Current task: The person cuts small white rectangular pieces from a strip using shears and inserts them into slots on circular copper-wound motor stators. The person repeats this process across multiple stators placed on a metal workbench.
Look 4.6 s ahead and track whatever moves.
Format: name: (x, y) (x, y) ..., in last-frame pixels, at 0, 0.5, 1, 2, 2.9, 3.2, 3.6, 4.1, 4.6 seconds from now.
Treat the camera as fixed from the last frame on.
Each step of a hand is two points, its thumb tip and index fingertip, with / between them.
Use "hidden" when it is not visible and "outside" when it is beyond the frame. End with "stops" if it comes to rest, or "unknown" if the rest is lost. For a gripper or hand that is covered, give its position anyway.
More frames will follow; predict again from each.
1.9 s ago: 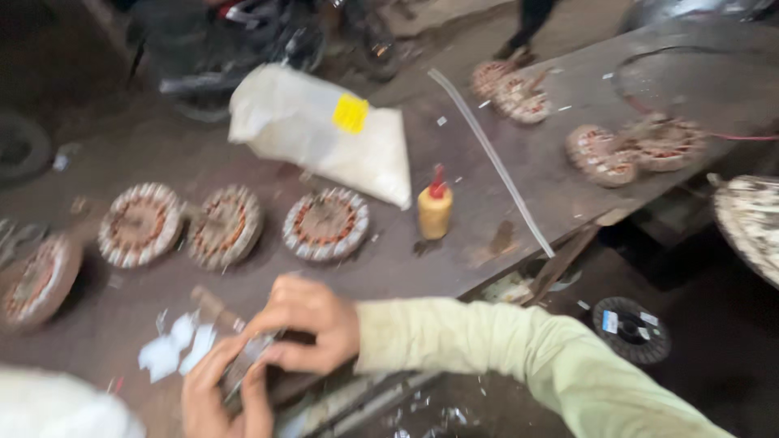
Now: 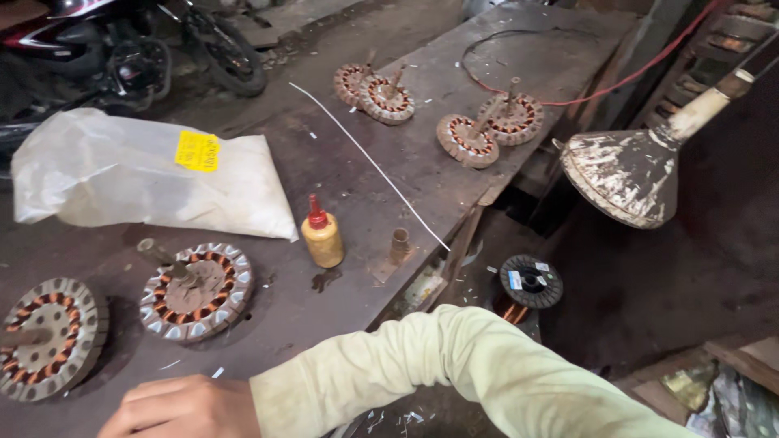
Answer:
right hand: outside outside/(131, 422) outside/(91, 424) (110, 382)/(119, 371) (108, 381)/(120, 374) (107, 393)/(112, 376) (107, 393)/(113, 376) (104, 400)/(97, 369) outside

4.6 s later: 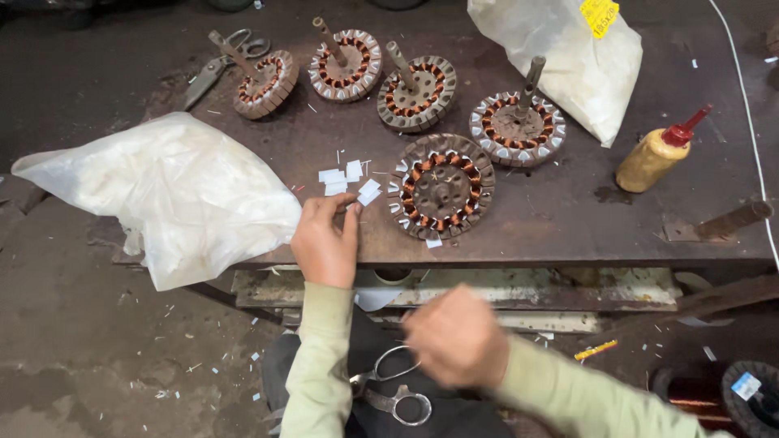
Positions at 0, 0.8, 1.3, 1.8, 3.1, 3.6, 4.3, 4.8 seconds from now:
copper-wound stator with shaft, partly lined with white inserts: (442, 187) (442, 187) (421, 184) (457, 168) (442, 178) (443, 180) (439, 191) (439, 191)
large steel shears with shiny loop handles: (360, 384) (360, 384) (360, 384) (360, 384) (360, 384) (360, 384) (360, 384) (350, 420)
small white rectangular insulation piece: (369, 196) hidden hidden hidden hidden hidden (362, 306) (285, 417)
left hand: (356, 206)/(350, 195) (355, 204)/(359, 187) (364, 190)/(370, 170) (411, 191)/(412, 179) (434, 266)/(428, 259) (429, 266)/(424, 256) (355, 315)/(352, 295) (288, 417)/(277, 393)
right hand: (426, 335)/(418, 327) (408, 403)/(388, 372) (423, 293)/(431, 247) (407, 284)/(421, 241) (433, 173)/(441, 124) (436, 172)/(450, 120) (430, 347)/(422, 340) (413, 417)/(379, 401)

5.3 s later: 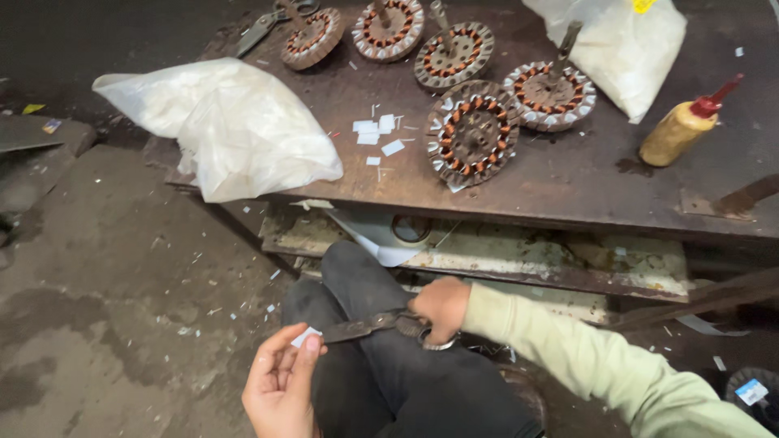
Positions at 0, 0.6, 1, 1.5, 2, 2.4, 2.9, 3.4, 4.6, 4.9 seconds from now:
large steel shears with shiny loop handles: (383, 322) (388, 338) (403, 311) (399, 305) (397, 306) (398, 308) (394, 311) (376, 298) (364, 341) (364, 341)
small white rectangular insulation piece: (307, 338) (316, 310) (359, 288) (369, 281) (365, 277) (358, 285) (355, 280) (312, 271) (462, 264) (475, 250)
left hand: (313, 345)/(298, 329) (316, 324)/(297, 305) (348, 304)/(335, 286) (356, 296)/(347, 285) (352, 293)/(345, 275) (349, 298)/(343, 279) (345, 298)/(341, 277) (309, 286)/(300, 268) (453, 269)/(453, 269) (467, 258)/(459, 260)
right hand: (430, 343)/(426, 318) (415, 419)/(404, 358) (396, 374)/(408, 326) (391, 359)/(398, 311) (391, 352)/(395, 314) (399, 351)/(408, 327) (394, 350)/(403, 321) (395, 328)/(414, 319) (469, 263)/(461, 258) (480, 247)/(478, 242)

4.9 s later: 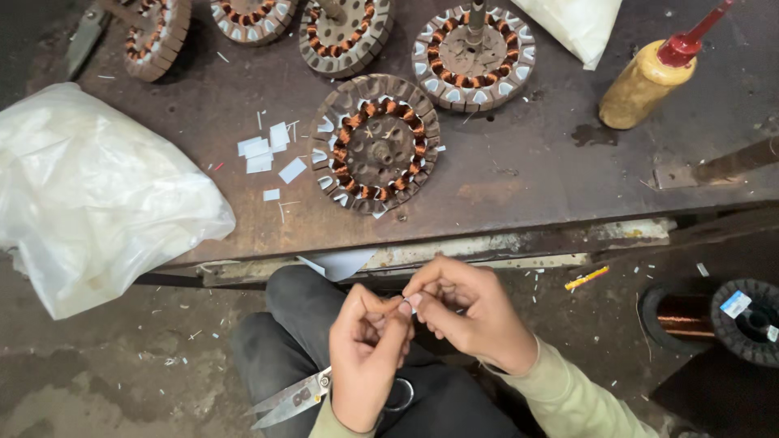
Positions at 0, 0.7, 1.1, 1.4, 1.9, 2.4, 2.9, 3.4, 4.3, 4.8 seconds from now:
copper-wound stator with shaft, partly lined with white inserts: (376, 145) (382, 144) (381, 140) (380, 144) (373, 133) (388, 138) (382, 138) (368, 159) (395, 169) (385, 165)
small white rectangular insulation piece: (408, 303) (484, 149) (484, 146) (481, 148) (483, 145) (506, 154) (490, 123) (345, 93) (371, 164) (374, 158)
left hand: (402, 312)/(392, 317) (391, 98)/(361, 53) (374, 106)/(354, 76) (366, 125)/(358, 74) (354, 110)/(345, 53) (373, 100)/(355, 76) (358, 127)/(326, 79) (361, 166)/(339, 107) (384, 203)/(375, 146) (380, 202)/(366, 136)
right hand: (411, 304)/(409, 297) (484, 161)/(497, 144) (483, 160)/(496, 142) (481, 159)/(494, 142) (487, 158)/(502, 142) (486, 145)/(501, 132) (488, 133)/(504, 121) (352, 114)/(353, 94) (390, 174)/(395, 156) (400, 174)/(401, 125)

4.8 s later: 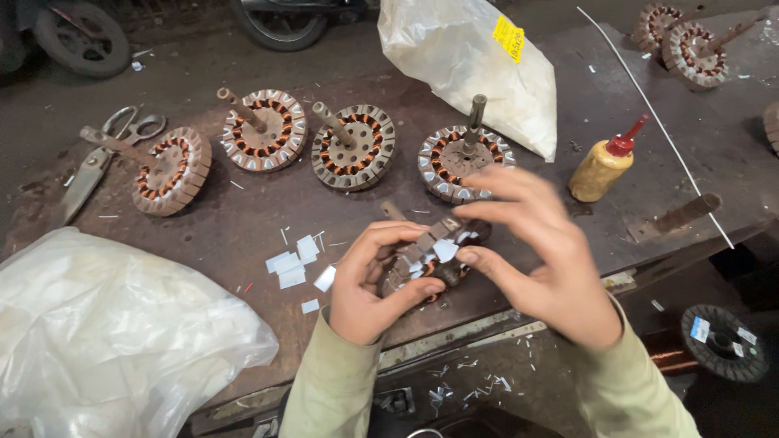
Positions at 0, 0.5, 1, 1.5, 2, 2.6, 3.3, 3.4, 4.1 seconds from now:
copper-wound stator with shaft, partly lined with white inserts: (432, 255) (442, 265) (460, 277) (459, 282) (460, 286) (458, 283) (426, 245) stops
large steel shears with shiny loop handles: (424, 433) (424, 433) (424, 433) (424, 433) (424, 433) (424, 433) (424, 433) (424, 433) outside
small white rectangular insulation piece: (446, 249) (453, 264) (458, 259) (462, 273) (459, 280) (461, 265) hidden hidden hidden
small white rectangular insulation piece: (325, 279) (325, 279) (325, 279) (325, 279) (325, 279) (325, 279) (329, 268) (330, 266) (343, 380)
left hand: (442, 288)/(420, 233) (452, 283)/(427, 246) (461, 296)/(437, 257) (463, 294)/(443, 260) (459, 294)/(441, 269) (463, 288)/(448, 255) (372, 256)/(351, 237) (372, 296)/(340, 277) (358, 425)/(348, 420)
right hand: (468, 260)/(471, 219) (466, 278)/(473, 239) (472, 281)/(492, 253) (480, 291)/(499, 260) (473, 301)/(494, 271) (473, 283)/(494, 249) (451, 232)/(458, 188) (483, 311)/(489, 277) outside

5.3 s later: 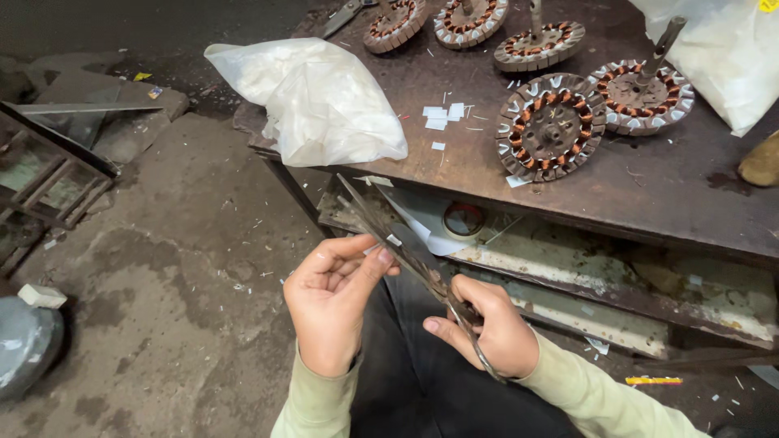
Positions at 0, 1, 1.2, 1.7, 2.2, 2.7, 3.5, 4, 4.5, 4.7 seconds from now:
copper-wound stator with shaft, partly lined with white inserts: (550, 128) (550, 128) (550, 128) (550, 128) (558, 140) (570, 161) (566, 166) (552, 179) (559, 196) (559, 193)
large steel shears with shiny loop handles: (435, 282) (419, 309) stops
small white rectangular insulation piece: (375, 248) (399, 264) (435, 258) (520, 245) (598, 96) (594, 146) (592, 158) (572, 176) stops
left hand: (380, 259)/(374, 242) (387, 272)/(387, 259) (425, 265)/(427, 258) (511, 243)/(497, 238) (580, 53)/(572, 55) (583, 126)/(590, 119) (586, 159)/(582, 125) (566, 177)/(566, 142) (565, 190)/(565, 154) (565, 189)/(564, 152)
right hand: (427, 326)/(463, 318) (415, 277)/(410, 263) (445, 262)/(437, 244) (526, 252)/(526, 232) (604, 97)/(614, 94) (611, 142)/(619, 137) (602, 162)/(614, 122) (581, 175)/(601, 143) (574, 180)/(598, 163) (575, 177)/(596, 161)

